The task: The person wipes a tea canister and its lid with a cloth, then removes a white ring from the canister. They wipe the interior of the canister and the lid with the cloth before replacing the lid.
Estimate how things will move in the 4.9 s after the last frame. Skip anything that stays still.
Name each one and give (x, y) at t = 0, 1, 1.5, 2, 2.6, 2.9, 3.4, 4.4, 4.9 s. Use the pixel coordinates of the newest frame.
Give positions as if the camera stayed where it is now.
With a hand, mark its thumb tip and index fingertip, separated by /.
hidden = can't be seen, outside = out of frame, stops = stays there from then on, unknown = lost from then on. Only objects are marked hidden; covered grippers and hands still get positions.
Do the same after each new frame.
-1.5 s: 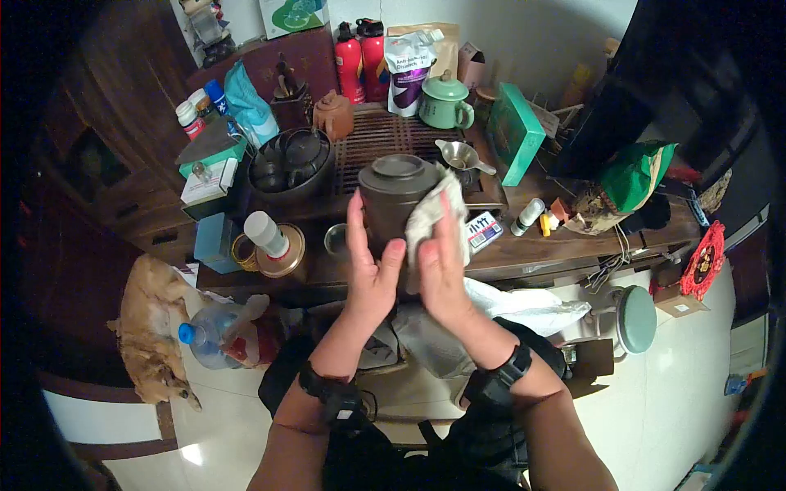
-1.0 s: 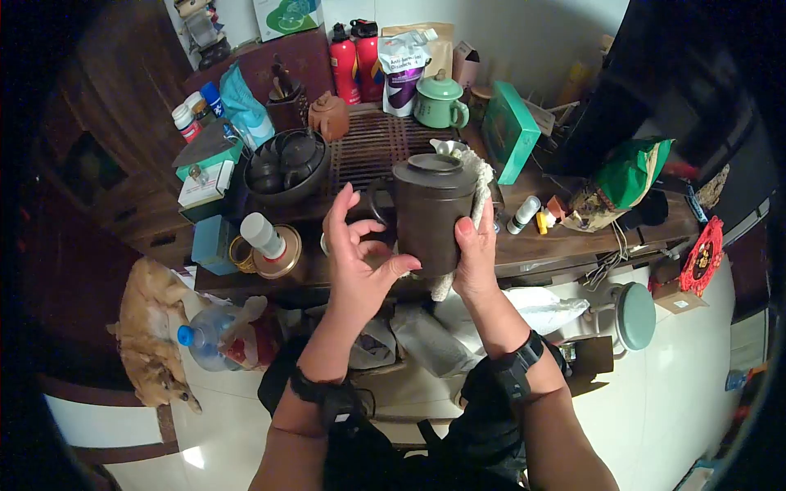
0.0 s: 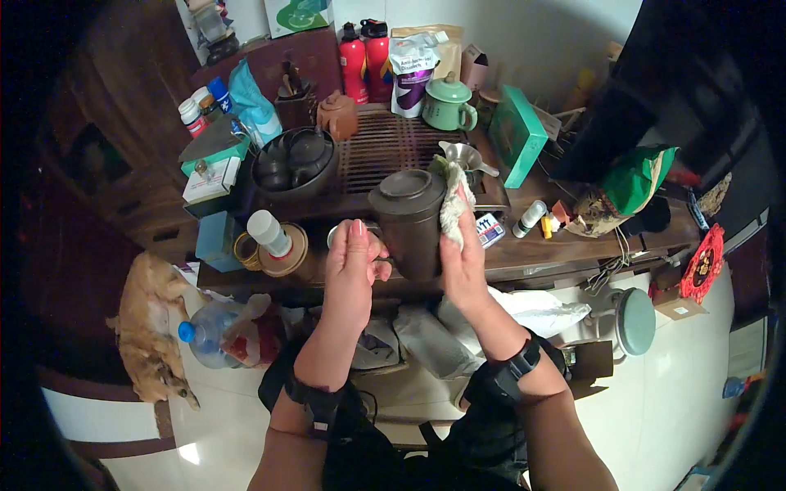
dark brown clay tea canister with handle: (411, 233) (429, 270) (396, 235) (413, 252) (435, 311) (423, 273) (413, 261) (407, 242) (404, 243)
round dark brown canister lid: (407, 189) (432, 224) (393, 197) (412, 217) (451, 274) (435, 236) (420, 228) (406, 218) (403, 221)
white and green cloth: (454, 203) (411, 203) (426, 238) (452, 210) (438, 246) (447, 219) (443, 220) (449, 237) (484, 243)
left hand: (354, 219)/(369, 237) (369, 233)/(381, 245) (355, 232)/(365, 247) (387, 250)/(385, 269) (392, 241)/(407, 244) (378, 231)/(386, 247) (380, 240)/(380, 258) (372, 242)/(381, 246) (367, 244)/(379, 252)
right hand: (435, 236)/(454, 185) (447, 213)/(415, 212) (420, 262)/(438, 220) (444, 240)/(448, 205) (469, 228)/(442, 236) (471, 207)/(445, 205) (434, 239)/(440, 208) (446, 217)/(448, 207) (514, 190)/(498, 188)

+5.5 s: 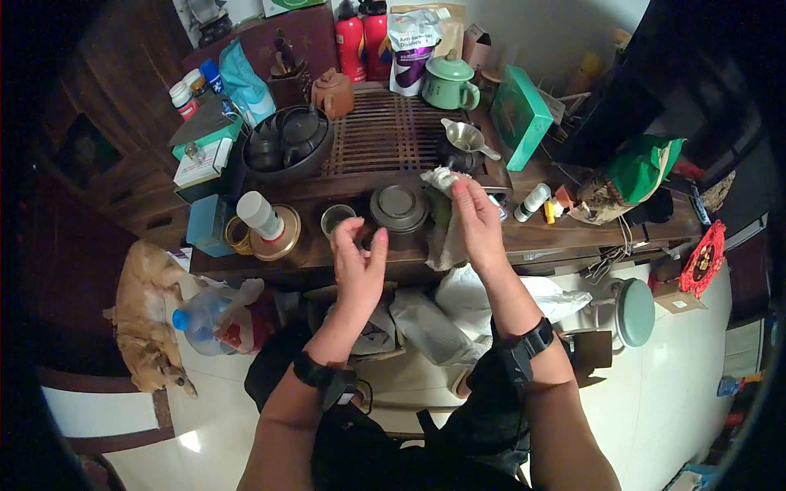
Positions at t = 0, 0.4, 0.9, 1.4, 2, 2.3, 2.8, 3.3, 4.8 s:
dark brown clay tea canister with handle: (400, 230) (400, 231) (398, 232) (396, 217) (390, 227) (381, 223) (392, 201) stops
round dark brown canister lid: (398, 205) (398, 205) (398, 205) (398, 205) (398, 205) (398, 205) (398, 205) (388, 202) (430, 229)
white and green cloth: (445, 218) (423, 189) (421, 194) (403, 231) (421, 200) (406, 222) (431, 232) (424, 237) (462, 251)
left hand: (386, 233)/(359, 221) (410, 237)/(378, 174) (404, 236)/(373, 180) (398, 236)/(371, 184) (405, 234)/(364, 170) (399, 231)/(365, 172) (407, 234)/(358, 167) (392, 221)/(362, 172) (425, 245)/(420, 198)
right hand: (456, 186)/(446, 178) (425, 197)/(423, 180) (419, 216)/(417, 196) (405, 237)/(406, 222) (427, 215)/(429, 196) (403, 246)/(399, 226) (448, 195)/(441, 186) (432, 207)/(432, 196) (456, 206)/(453, 200)

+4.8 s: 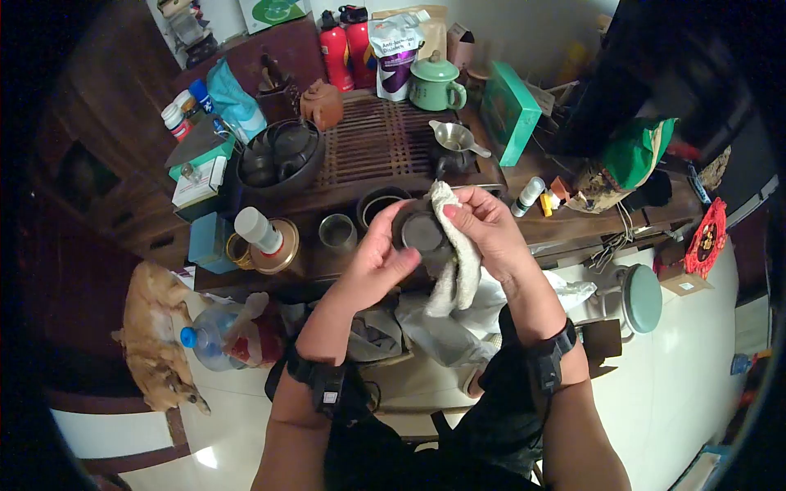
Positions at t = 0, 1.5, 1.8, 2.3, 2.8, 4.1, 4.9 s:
round dark brown canister lid: (422, 232) (421, 214) (422, 230) (418, 226) (408, 212) (407, 205) (418, 237)
white and green cloth: (457, 252) (439, 250) (452, 247) (457, 244) (433, 255) (462, 231) (437, 251)
left hand: (419, 248)/(412, 202) (395, 232)/(403, 217) (387, 231)/(400, 219) (380, 230)/(397, 218) (376, 234)/(387, 218) (375, 230)/(384, 212) (416, 246)/(417, 241)
right hand: (448, 207)/(444, 201) (450, 208)/(443, 199) (453, 207)/(444, 198) (451, 213)/(443, 198) (435, 223)/(438, 199) (478, 203)/(482, 180) (438, 242)/(441, 224)

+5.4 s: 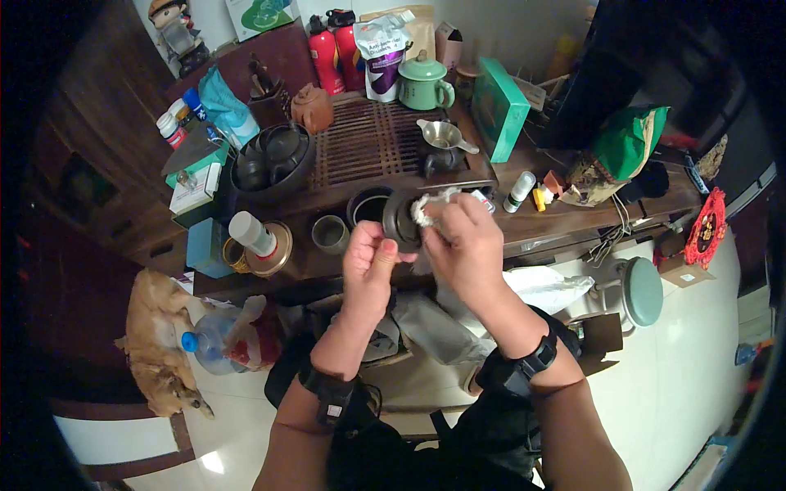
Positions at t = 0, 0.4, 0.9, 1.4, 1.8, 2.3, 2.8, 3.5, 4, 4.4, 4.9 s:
round dark brown canister lid: (405, 218) (399, 215) (384, 210) (411, 255) (416, 232) (412, 249) (401, 220) (379, 204) (394, 214) stops
white and green cloth: (430, 209) (428, 211) (444, 234) (434, 248) (443, 257) (454, 256) (436, 252) (405, 270) (426, 214) (418, 230) (449, 243)
left hand: (394, 235)/(394, 234) (379, 229)/(383, 225) (350, 231)/(363, 205) (413, 262)/(414, 256) (385, 239)/(399, 230) (387, 241)/(398, 240) (373, 228)/(387, 217) (347, 225)/(364, 202) (384, 236)/(388, 222) (370, 227)/(381, 215) (360, 233)/(374, 210)
right hand: (430, 229)/(431, 209) (432, 232)/(434, 212) (482, 183)/(462, 168) (421, 240)/(417, 214) (444, 197)/(430, 186) (431, 221)/(419, 206) (433, 209)/(426, 192) (398, 249)/(415, 215) (423, 232)/(429, 206) (421, 233)/(421, 216) (475, 202)/(469, 187)

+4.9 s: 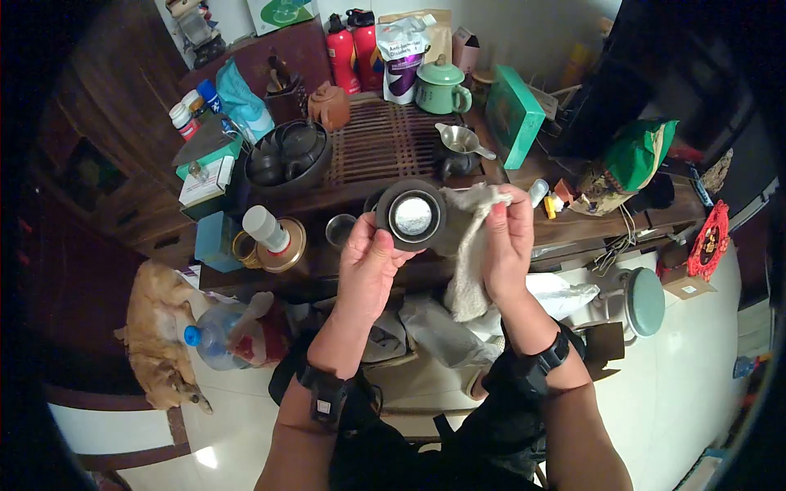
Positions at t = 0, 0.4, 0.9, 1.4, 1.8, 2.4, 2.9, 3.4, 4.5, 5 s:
round dark brown canister lid: (411, 215) (411, 219) (423, 235) (449, 249) (444, 242) (442, 226) (447, 215) (445, 215) (430, 226) (428, 226)
white and green cloth: (470, 245) (435, 225) (439, 241) (463, 276) (453, 278) (467, 291) (459, 289) (457, 291) (446, 298) (445, 297)
white sealing ring: (393, 212) (393, 212) (393, 212) (393, 212) (393, 212) (393, 212) (394, 214) (390, 211) (421, 226) (421, 226)
left hand: (383, 231)/(396, 210) (392, 227)/(407, 221) (429, 252)/(429, 232) (454, 269)/(448, 264) (434, 262)/(435, 249) (428, 257)/(428, 243) (412, 241)/(400, 219) (404, 234)/(394, 228) (429, 248)/(426, 238) (429, 249)/(428, 234)
right hand: (497, 206)/(491, 191) (432, 238)/(437, 199) (432, 242)/(435, 215) (454, 223)/(461, 219) (470, 204)/(464, 203) (451, 236)/(443, 207) (465, 228)/(445, 200) (468, 226)/(446, 199) (444, 248)/(426, 211) (437, 248)/(425, 212)

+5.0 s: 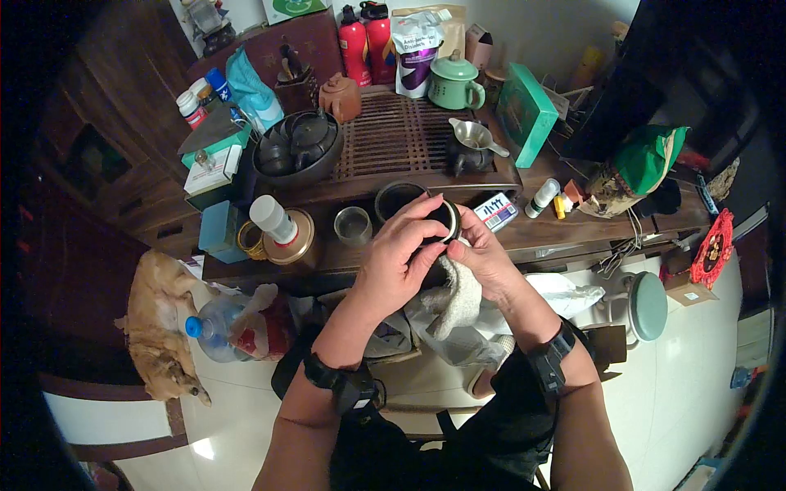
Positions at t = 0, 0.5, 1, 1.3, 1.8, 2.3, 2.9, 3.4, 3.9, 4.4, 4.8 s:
round dark brown canister lid: (441, 221) (443, 221) (437, 232) (440, 237) (447, 217) (445, 218) (451, 226) (463, 240) (470, 215) (445, 231) (448, 227)
white and green cloth: (456, 295) (455, 293) (461, 296) (459, 302) (459, 295) (459, 295) (472, 293) (487, 293) (485, 277) (473, 291) (474, 288)
white sealing ring: (440, 221) (442, 222) (437, 232) (440, 238) (447, 217) (445, 218) (451, 226) (462, 240) (470, 214) (445, 232) (447, 226)
left hand: (442, 245)/(442, 229) (447, 248)/(446, 235) (414, 217)/(417, 200) (405, 215)/(421, 208) (421, 232)/(422, 192) (429, 245)/(422, 190) (453, 264)/(432, 201) (463, 288)/(431, 215) (414, 243)/(382, 225) (444, 263)/(439, 253) (442, 256)/(440, 247)
right hand: (451, 244)/(437, 207) (458, 232)/(438, 206) (455, 244)/(439, 206) (465, 248)/(440, 208) (479, 226)/(453, 197) (473, 232)/(449, 199) (483, 229)/(451, 206) (484, 237)/(458, 221) (491, 214)/(471, 200) (467, 236)/(447, 220) (465, 231)/(451, 219)

